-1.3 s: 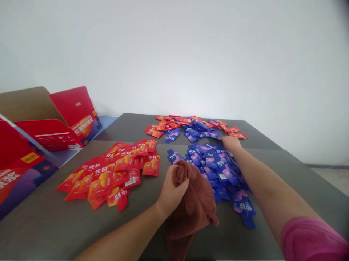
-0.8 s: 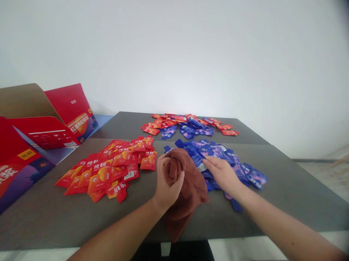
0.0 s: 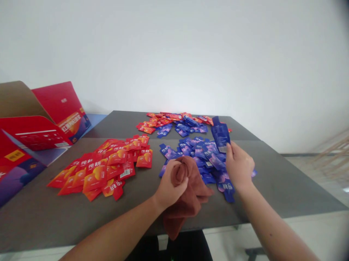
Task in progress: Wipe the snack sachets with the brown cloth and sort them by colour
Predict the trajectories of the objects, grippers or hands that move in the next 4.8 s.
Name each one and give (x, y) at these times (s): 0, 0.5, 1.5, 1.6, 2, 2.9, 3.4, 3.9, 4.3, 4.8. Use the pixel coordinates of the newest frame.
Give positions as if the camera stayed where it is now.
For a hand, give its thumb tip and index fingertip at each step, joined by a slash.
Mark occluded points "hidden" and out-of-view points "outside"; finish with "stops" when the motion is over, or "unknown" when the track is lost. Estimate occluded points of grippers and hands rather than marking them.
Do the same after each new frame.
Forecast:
brown cloth: (188, 192) (186, 191) (187, 184) (187, 185) (185, 191) (186, 187) (172, 183) (176, 187) (177, 191) (174, 187)
blue snack sachet: (220, 136) (210, 153) hidden hidden hidden hidden hidden hidden hidden hidden
blue snack sachet: hidden hidden (177, 126) (177, 125) (170, 130) (180, 147) (203, 151) (193, 146) hidden hidden
left hand: (184, 179)/(183, 170) (181, 174)/(179, 167) (180, 179)/(180, 168) (180, 177)/(180, 167) (180, 176)/(180, 167) (188, 185)/(191, 174) (163, 159)/(159, 154) (172, 166)/(167, 159) (173, 168)/(170, 160) (170, 165)/(165, 157)
right hand: (225, 147)/(222, 144) (209, 151)/(212, 148) (179, 133)/(180, 130) (180, 132)/(181, 128) (177, 131)/(174, 129) (190, 151)/(185, 145) (213, 151)/(209, 147) (195, 143)/(196, 139) (173, 144)/(172, 139) (175, 145)/(174, 152)

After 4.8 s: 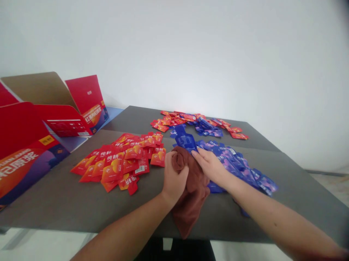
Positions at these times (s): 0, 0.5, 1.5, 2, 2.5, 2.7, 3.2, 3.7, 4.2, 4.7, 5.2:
brown cloth: (190, 190) (204, 203) (198, 188) (201, 187) (205, 182) (205, 185) (191, 190) (203, 210) (194, 211) (193, 208) (192, 205)
blue snack sachet: (185, 140) (215, 151) hidden hidden hidden hidden hidden hidden hidden hidden hidden
red snack sachet: hidden hidden (165, 126) (164, 127) (163, 122) (169, 118) (175, 139) (190, 186) (137, 150) hidden hidden
left hand: (186, 166)/(183, 158) (204, 191)/(210, 179) (179, 146)/(180, 136) (162, 128)/(162, 124) (164, 131)/(163, 127) (167, 120)/(163, 121) (194, 170)/(193, 173) (178, 167)/(179, 161) (138, 150)/(142, 147) (154, 135)/(156, 128) (179, 133)/(174, 126)
right hand: (194, 147)/(190, 153) (216, 150)/(217, 162) (200, 165)/(203, 149) (200, 171)/(205, 152) (201, 170)/(206, 151) (202, 170)/(205, 151) (191, 187)/(191, 167) (194, 179)/(191, 162) (187, 190)/(184, 170) (186, 189)/(184, 168) (185, 190)/(185, 166)

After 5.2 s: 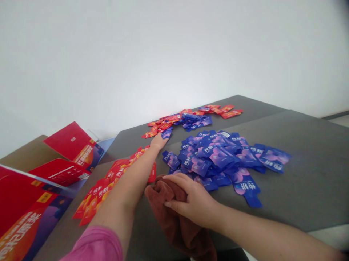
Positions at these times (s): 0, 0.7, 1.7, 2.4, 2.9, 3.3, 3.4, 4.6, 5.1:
brown cloth: (176, 221) (184, 195) (200, 199) (189, 201) (185, 247) (183, 248) (183, 249) (180, 206) (177, 213)
blue snack sachet: (166, 134) (164, 151) (178, 184) (159, 210) (187, 156) (191, 153) (190, 153) hidden hidden
left hand: (168, 139)/(161, 134) (164, 153)/(168, 152) (171, 193)/(171, 178) (151, 214)/(161, 196) (185, 151)/(187, 157) (184, 157)/(181, 160) (178, 156)/(178, 155) (163, 136)/(157, 127) (167, 133)/(161, 126)
right hand: (167, 205)/(161, 179) (184, 172)/(189, 152) (185, 166)/(180, 158) (178, 174)/(180, 168) (172, 260)/(160, 232) (170, 259)/(159, 232) (171, 260)/(158, 233) outside/(157, 237) unknown

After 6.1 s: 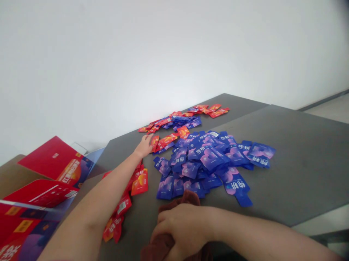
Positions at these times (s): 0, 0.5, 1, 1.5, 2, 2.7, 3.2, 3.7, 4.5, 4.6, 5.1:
brown cloth: (166, 243) (165, 246) (170, 215) (181, 211) (173, 247) (175, 248) (172, 237) (172, 238) (180, 206) (180, 204) (184, 218)
red snack sachet: (154, 142) (153, 142) (144, 163) (163, 217) (104, 184) (133, 172) hidden hidden hidden hidden hidden
red snack sachet: (170, 138) (170, 138) (170, 138) (170, 138) (170, 138) (170, 138) (170, 138) (155, 137) (157, 196) (150, 189) (168, 184)
left hand: (155, 145)/(154, 136) (151, 146)/(149, 143) (137, 160)/(143, 163) (157, 214)/(168, 203) (96, 184)/(106, 176) (134, 172)/(137, 166) (169, 145)/(166, 138) (154, 141)/(151, 139) (148, 206)/(153, 191) (144, 206)/(148, 190) (161, 214)/(160, 197)
right hand: outside/(154, 251) outside/(156, 250) (167, 205)/(162, 182) (170, 174)/(171, 168) (158, 220)/(155, 210) (158, 227)/(152, 214) (154, 226)/(152, 209) (152, 228)/(151, 210) (174, 169)/(175, 160) (174, 168)/(174, 160) (172, 179)/(170, 173)

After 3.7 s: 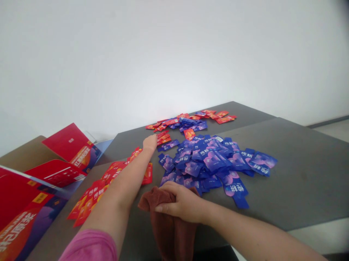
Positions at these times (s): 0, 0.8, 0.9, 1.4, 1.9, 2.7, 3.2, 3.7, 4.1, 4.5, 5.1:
brown cloth: (171, 225) (181, 199) (181, 197) (184, 209) (180, 208) (174, 208) (174, 210) (173, 211) stops
red snack sachet: (162, 135) (162, 185) (158, 178) (173, 176) (156, 191) (99, 212) (97, 214) hidden hidden hidden hidden
left hand: (160, 139)/(158, 137) (153, 194)/(158, 181) (150, 193)/(154, 180) (164, 202)/(164, 188) (155, 202)/(161, 194) (105, 198)/(106, 205) (100, 199)/(99, 209) unknown
right hand: (155, 213)/(154, 198) (178, 164)/(180, 158) (179, 164)/(180, 157) (177, 172)/(175, 168) unknown

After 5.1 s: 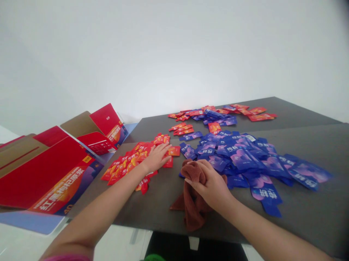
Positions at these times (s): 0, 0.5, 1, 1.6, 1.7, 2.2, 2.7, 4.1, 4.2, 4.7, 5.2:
brown cloth: (194, 197) (193, 194) (192, 188) (204, 186) (207, 189) (197, 211) (189, 207) (189, 190) (194, 198) (200, 212) (196, 212)
blue snack sachet: (191, 136) (191, 136) (196, 132) (189, 173) (189, 172) (199, 131) (207, 141) hidden hidden hidden hidden
red snack sachet: (214, 128) (214, 128) (214, 128) (214, 128) (214, 128) (214, 128) (214, 128) (187, 194) (182, 205) (175, 165) (145, 148)
left hand: (171, 158)/(172, 148) (180, 146)/(181, 139) (192, 134)/(191, 134) (191, 165)/(193, 170) (186, 162)/(189, 166) (195, 131)/(197, 132) (205, 132)/(204, 127) (188, 182)/(188, 180) (185, 189)/(183, 192) (171, 162)/(172, 167) (145, 150)/(142, 141)
right hand: (187, 178)/(187, 167) (185, 181)/(184, 168) (184, 180)/(184, 166) (205, 157)/(205, 146) (208, 151)/(208, 144) (178, 204)/(174, 186) (175, 209)/(173, 195) (185, 188)/(181, 172) (190, 174)/(189, 162) (184, 186)/(181, 174) (181, 188)/(179, 176)

